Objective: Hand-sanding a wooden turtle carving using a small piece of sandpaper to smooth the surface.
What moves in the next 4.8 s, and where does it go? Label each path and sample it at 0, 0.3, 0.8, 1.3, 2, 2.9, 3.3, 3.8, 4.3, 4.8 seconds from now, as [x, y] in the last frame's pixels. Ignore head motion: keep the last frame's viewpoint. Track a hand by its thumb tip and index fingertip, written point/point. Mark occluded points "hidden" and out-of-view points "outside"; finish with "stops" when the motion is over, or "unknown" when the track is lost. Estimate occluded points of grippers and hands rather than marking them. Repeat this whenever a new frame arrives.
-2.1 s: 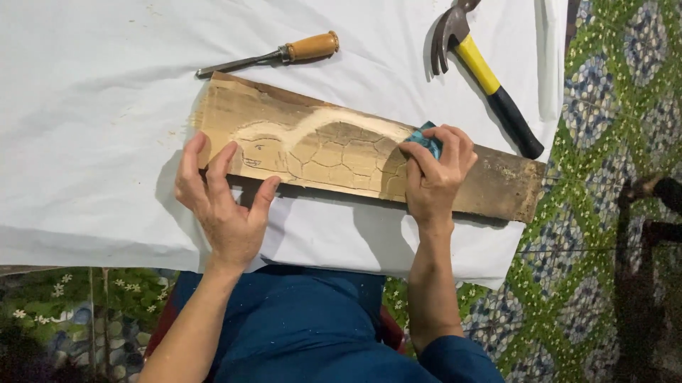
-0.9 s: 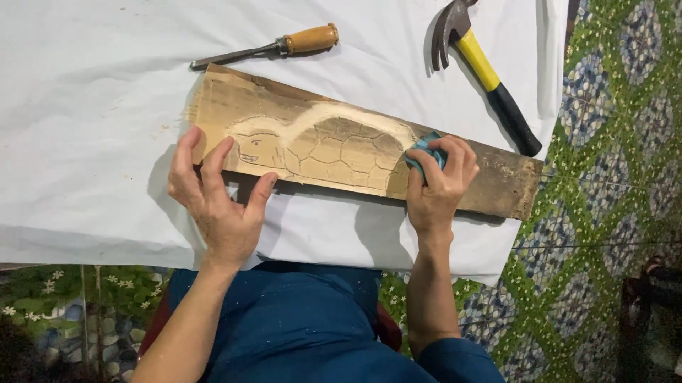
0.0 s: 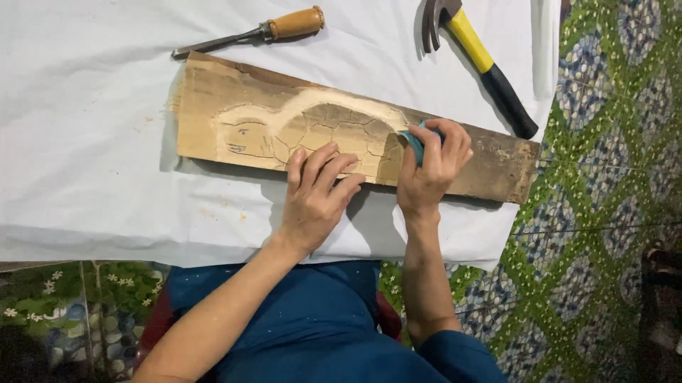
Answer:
small blue piece of sandpaper: [422, 139] [432, 148] [418, 141] [420, 148] [404, 118] [391, 107] [385, 107] [404, 113] [413, 99] [411, 105]
left hand: [364, 184]/[362, 177] [363, 181]/[363, 176] [360, 181]/[363, 178] [357, 179]/[361, 177] [355, 179]/[359, 176] [350, 179]/[356, 178] [349, 180]/[355, 178] [350, 179]/[357, 178] [358, 179]/[358, 176] [353, 177]/[358, 176]
right hand: [412, 135]/[410, 133] [419, 143]/[411, 142] [406, 142]/[400, 143] [409, 146]/[405, 145] [395, 123]/[389, 118] [380, 106]/[372, 112] [381, 107]/[367, 112] [392, 111]/[382, 117] [399, 105]/[386, 114] [389, 112]/[387, 122]

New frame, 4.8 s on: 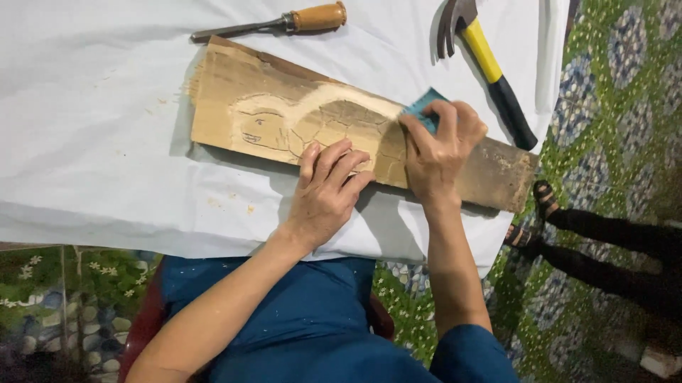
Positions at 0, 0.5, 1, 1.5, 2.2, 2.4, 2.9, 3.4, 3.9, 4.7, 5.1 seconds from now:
small blue piece of sandpaper: [426, 110] [432, 115] [433, 114] [434, 121] [449, 134] [448, 140] [445, 139] [450, 141] [438, 152] [438, 139] [429, 114]
left hand: [364, 176]/[369, 175] [364, 176]/[370, 177] [365, 177]/[371, 177] [370, 177]/[370, 177] [362, 178]/[375, 177] [363, 179]/[375, 178] [364, 180]/[373, 177] [249, 136]/[205, 111] [264, 134]/[208, 99] stops
right hand: [404, 115]/[401, 124] [408, 121]/[409, 130] [406, 122]/[410, 129] [408, 127]/[410, 135] [425, 131]/[421, 139] [429, 141]/[423, 150] [429, 140]/[423, 148] [436, 144]/[431, 150] [422, 161]/[419, 164] [422, 145]/[418, 149] [411, 119]/[408, 124]

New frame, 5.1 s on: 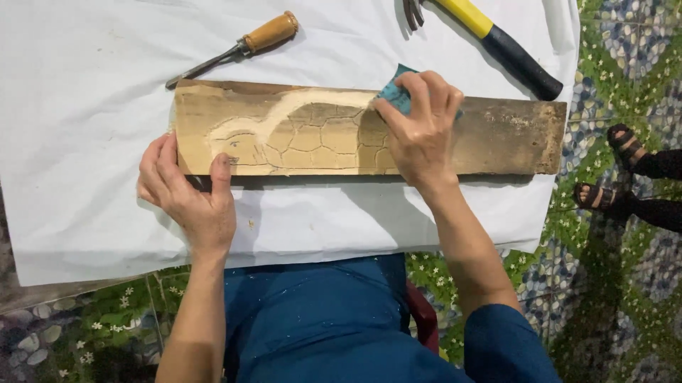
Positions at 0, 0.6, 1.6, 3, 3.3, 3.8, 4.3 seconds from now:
small blue piece of sandpaper: [401, 93] [404, 97] [404, 103] [379, 99] [397, 97] [410, 111] [424, 127]
right hand: [385, 102]/[381, 109] [392, 100]/[383, 109] [395, 104]/[384, 106] [384, 105]/[362, 105] [399, 104]/[377, 105] [395, 109]/[387, 121] [404, 128]/[399, 139]

